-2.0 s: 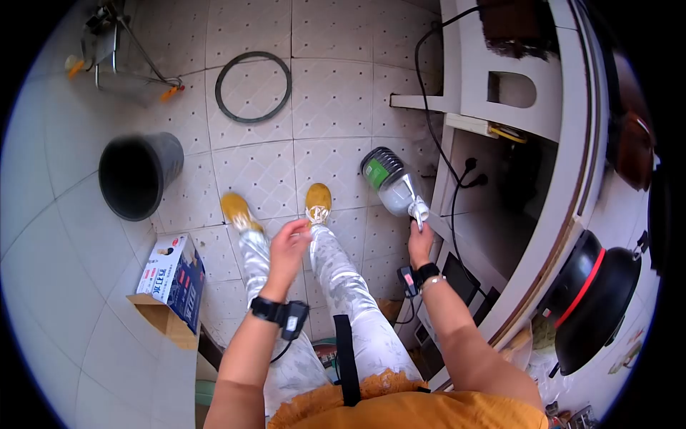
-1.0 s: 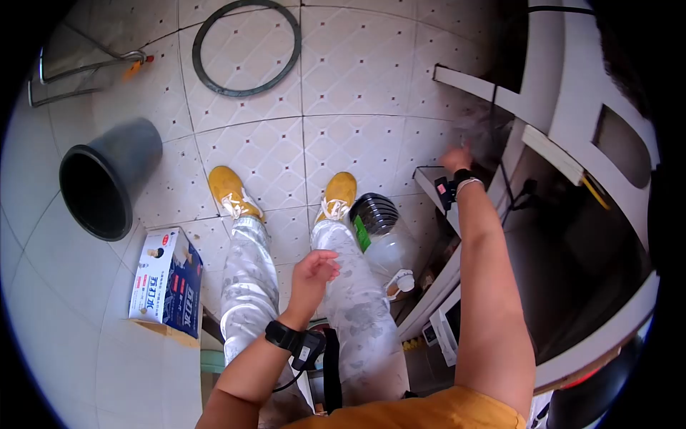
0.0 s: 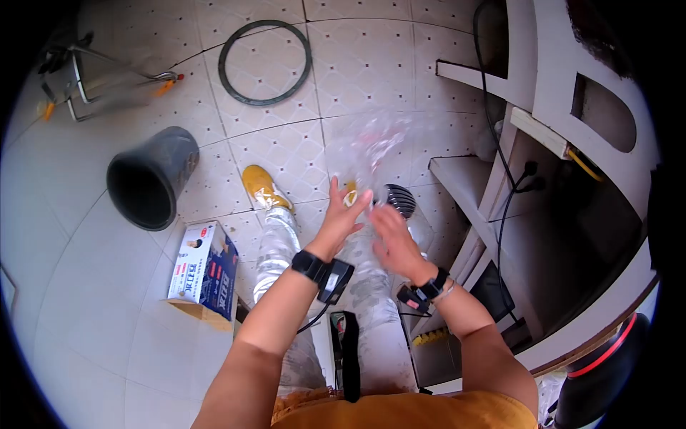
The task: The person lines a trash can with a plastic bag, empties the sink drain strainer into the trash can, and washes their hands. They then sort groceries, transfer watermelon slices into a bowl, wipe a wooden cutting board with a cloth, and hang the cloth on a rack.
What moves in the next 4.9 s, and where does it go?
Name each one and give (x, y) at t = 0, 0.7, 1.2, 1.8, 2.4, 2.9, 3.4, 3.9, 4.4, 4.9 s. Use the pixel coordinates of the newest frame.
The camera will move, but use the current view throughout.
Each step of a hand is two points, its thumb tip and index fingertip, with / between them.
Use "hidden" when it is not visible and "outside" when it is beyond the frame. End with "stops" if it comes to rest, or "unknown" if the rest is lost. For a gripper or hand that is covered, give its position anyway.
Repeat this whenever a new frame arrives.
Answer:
clear plastic bag with red print: (377, 148) (286, 209) (214, 265) (170, 221) (114, 260) (108, 226) (125, 217) (125, 206) (130, 200) (140, 190)
left hand: (366, 191)/(340, 179) (219, 246)/(205, 229) (178, 318)/(165, 306) (167, 289)/(149, 258) (159, 299)/(133, 289) (136, 238)/(121, 231) (141, 238)/(132, 231) (139, 219)/(135, 214) (142, 230)/(135, 218) (138, 221)/(133, 207)
right hand: (380, 243)/(371, 216) (380, 175)/(386, 160) (291, 202)/(275, 196) (277, 210)/(223, 191) (140, 210)/(103, 217) (110, 213)/(84, 210) (129, 200)/(112, 196) (132, 203)/(122, 200) (138, 170)/(126, 164) (155, 154)/(142, 156)

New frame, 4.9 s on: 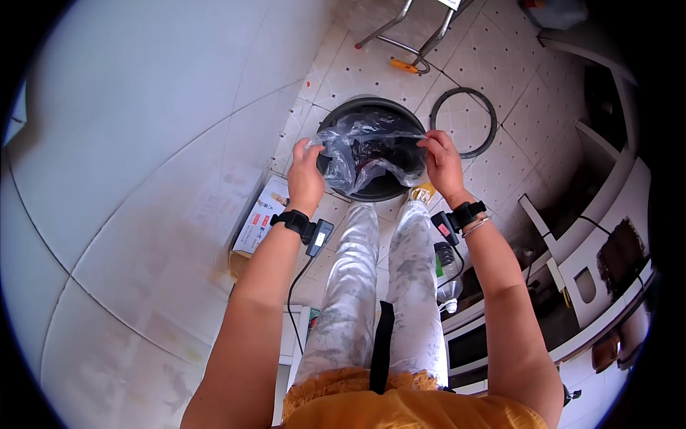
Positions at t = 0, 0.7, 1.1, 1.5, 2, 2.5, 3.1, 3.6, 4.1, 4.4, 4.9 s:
clear plastic bag with red print: (370, 150) (377, 150) (384, 147) (378, 154) (373, 154) (375, 157) (377, 159) (379, 160) (379, 161) (386, 162) (381, 159)
left hand: (312, 165)/(321, 147) (308, 138)/(322, 119) (321, 158)/(314, 164) (322, 175)/(321, 179) (316, 175)/(319, 176) (322, 190)/(323, 187) (326, 195)/(325, 196) (334, 194)/(335, 192) (336, 188)/(334, 180) (314, 168)/(320, 165) (310, 160)/(315, 154)
right hand: (433, 151)/(422, 140) (427, 129)/(415, 111) (441, 146)/(443, 155) (423, 174)/(427, 175) (412, 179)/(411, 180) (417, 187)/(415, 190) (397, 198)/(396, 195) (399, 206)/(398, 204) (397, 196)/(397, 189) (429, 181)/(428, 174) (424, 166)/(421, 163)

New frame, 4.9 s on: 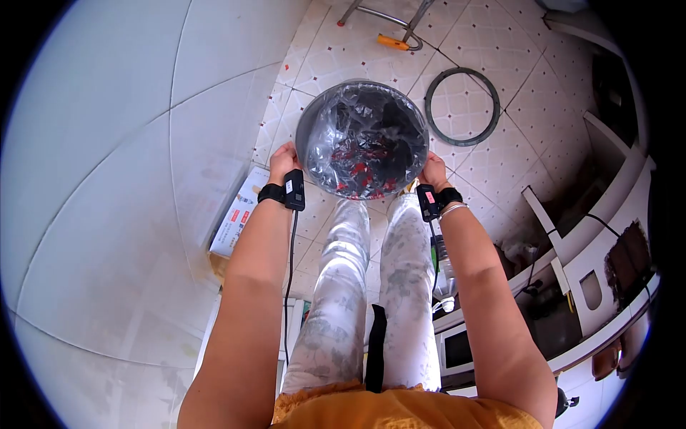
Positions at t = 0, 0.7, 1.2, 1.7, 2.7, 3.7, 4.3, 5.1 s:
clear oil jug with green label: (443, 273) (443, 273) (443, 273) (443, 273) (443, 273) (443, 273) (443, 273) (539, 237)
clear plastic bag with red print: (363, 140) (369, 144) (369, 144) (369, 144) (374, 142) (329, 88) stops
gray trash can: (362, 140) (363, 137) (368, 142) (368, 142) (369, 141) (327, 83) stops
gray-green trash can rim ring: (462, 106) (461, 107) (410, 135) (368, 143) (364, 142) (329, 83) stops
left hand: (290, 144)/(296, 138) (304, 138)/(300, 118) (301, 134)/(302, 125) (304, 141)/(300, 126) (307, 139)/(307, 133) (282, 171)/(273, 164) (391, 190)/(394, 176) (409, 216)/(411, 206)
right hand: (417, 151)/(412, 147) (441, 130)/(437, 137) (441, 173)/(439, 185) (421, 171)/(430, 182) (350, 140)/(348, 125) (439, 227)/(442, 206) (434, 297)/(442, 300) (531, 273)/(526, 272)

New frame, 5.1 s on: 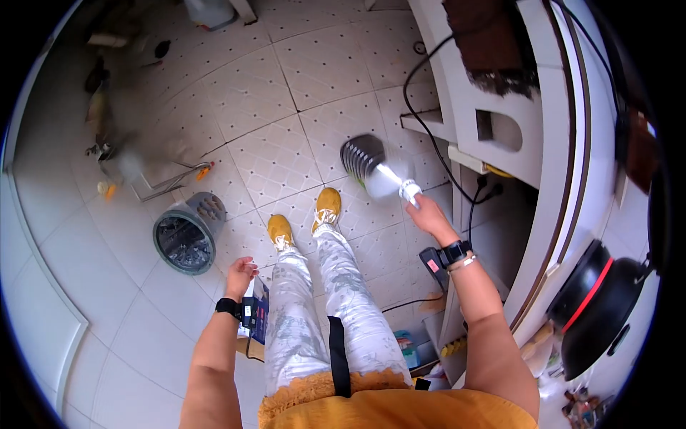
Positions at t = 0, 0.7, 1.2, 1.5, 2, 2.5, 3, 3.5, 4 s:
clear oil jug with green label: (377, 167) (334, 72) (304, 82) (272, 87) (245, 83) (256, 75) (304, 52) (347, 52) (367, 56)
left hand: (250, 264)/(252, 257) (271, 162)/(276, 157) (280, 70)/(292, 65) (237, 80)/(255, 74) (210, 75)/(220, 78) (254, 47)/(262, 52) (301, 23)/(311, 21) (402, 23)/(402, 21) (304, 56)/(302, 54)
right hand: (408, 201)/(414, 201) (340, 80)/(340, 72) (308, 87)/(304, 78) (351, 52)/(347, 47) (390, 68)/(392, 63) (354, 88)/(366, 94) (373, 72)/(378, 69) (357, 129)/(363, 119) (310, 111)/(305, 102)

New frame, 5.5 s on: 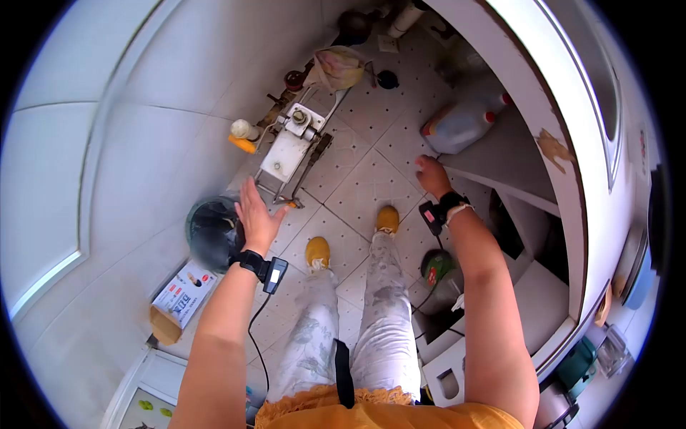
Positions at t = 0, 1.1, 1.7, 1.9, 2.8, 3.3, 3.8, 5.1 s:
dark blue round water meter lid: (387, 79) (382, 84) (356, 23) stops
white wall socket plate: (388, 44) (388, 44) (388, 44) (388, 44) (387, 47) (385, 49) (383, 70) (399, 87)
left hand: (281, 206)/(247, 176) (277, 195)/(254, 157) (275, 198)/(251, 161) (274, 198)/(252, 161) (277, 196)/(254, 157) stops
right hand: (415, 168)/(414, 158) (380, 94)/(385, 75) (352, 34)/(366, 8) (371, 29)/(387, 13) (375, 64)/(381, 56) (375, 68)/(380, 59) (378, 79)/(389, 62) (398, 99)/(415, 101)

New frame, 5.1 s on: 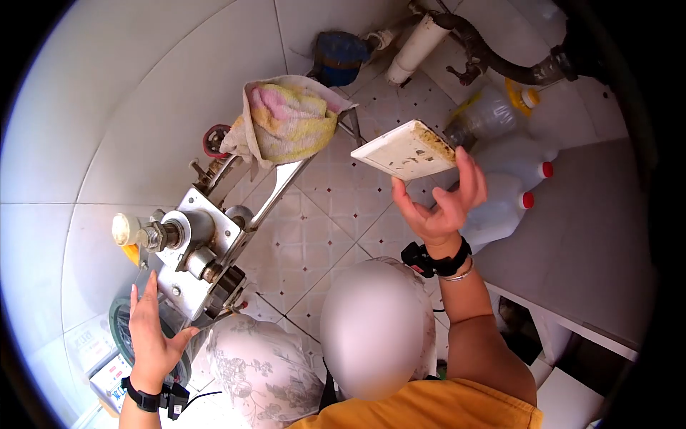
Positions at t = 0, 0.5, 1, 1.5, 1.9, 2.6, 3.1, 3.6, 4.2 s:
white wall socket plate: (405, 151) (404, 66) (339, 43) (341, 44) (336, 47) stops
pink and yellow cloth: (287, 120) (287, 120) (287, 120) (287, 120) (287, 120) (287, 120) (265, 119) (355, 233) (377, 377)
left hand: (191, 330)/(151, 272) (192, 333)/(149, 276) (191, 333)/(149, 280) (191, 335)/(150, 281) (191, 334)/(149, 281) (191, 327)/(153, 279) (188, 330)/(150, 284) stops
right hand: (402, 175)/(440, 184) (390, 90)/(428, 68) (344, 62)/(365, 31) (341, 63)/(369, 27) (368, 63)/(399, 39) (366, 195)/(373, 177) (280, 143)/(258, 120) (351, 365)/(342, 305) (380, 398)/(354, 381)

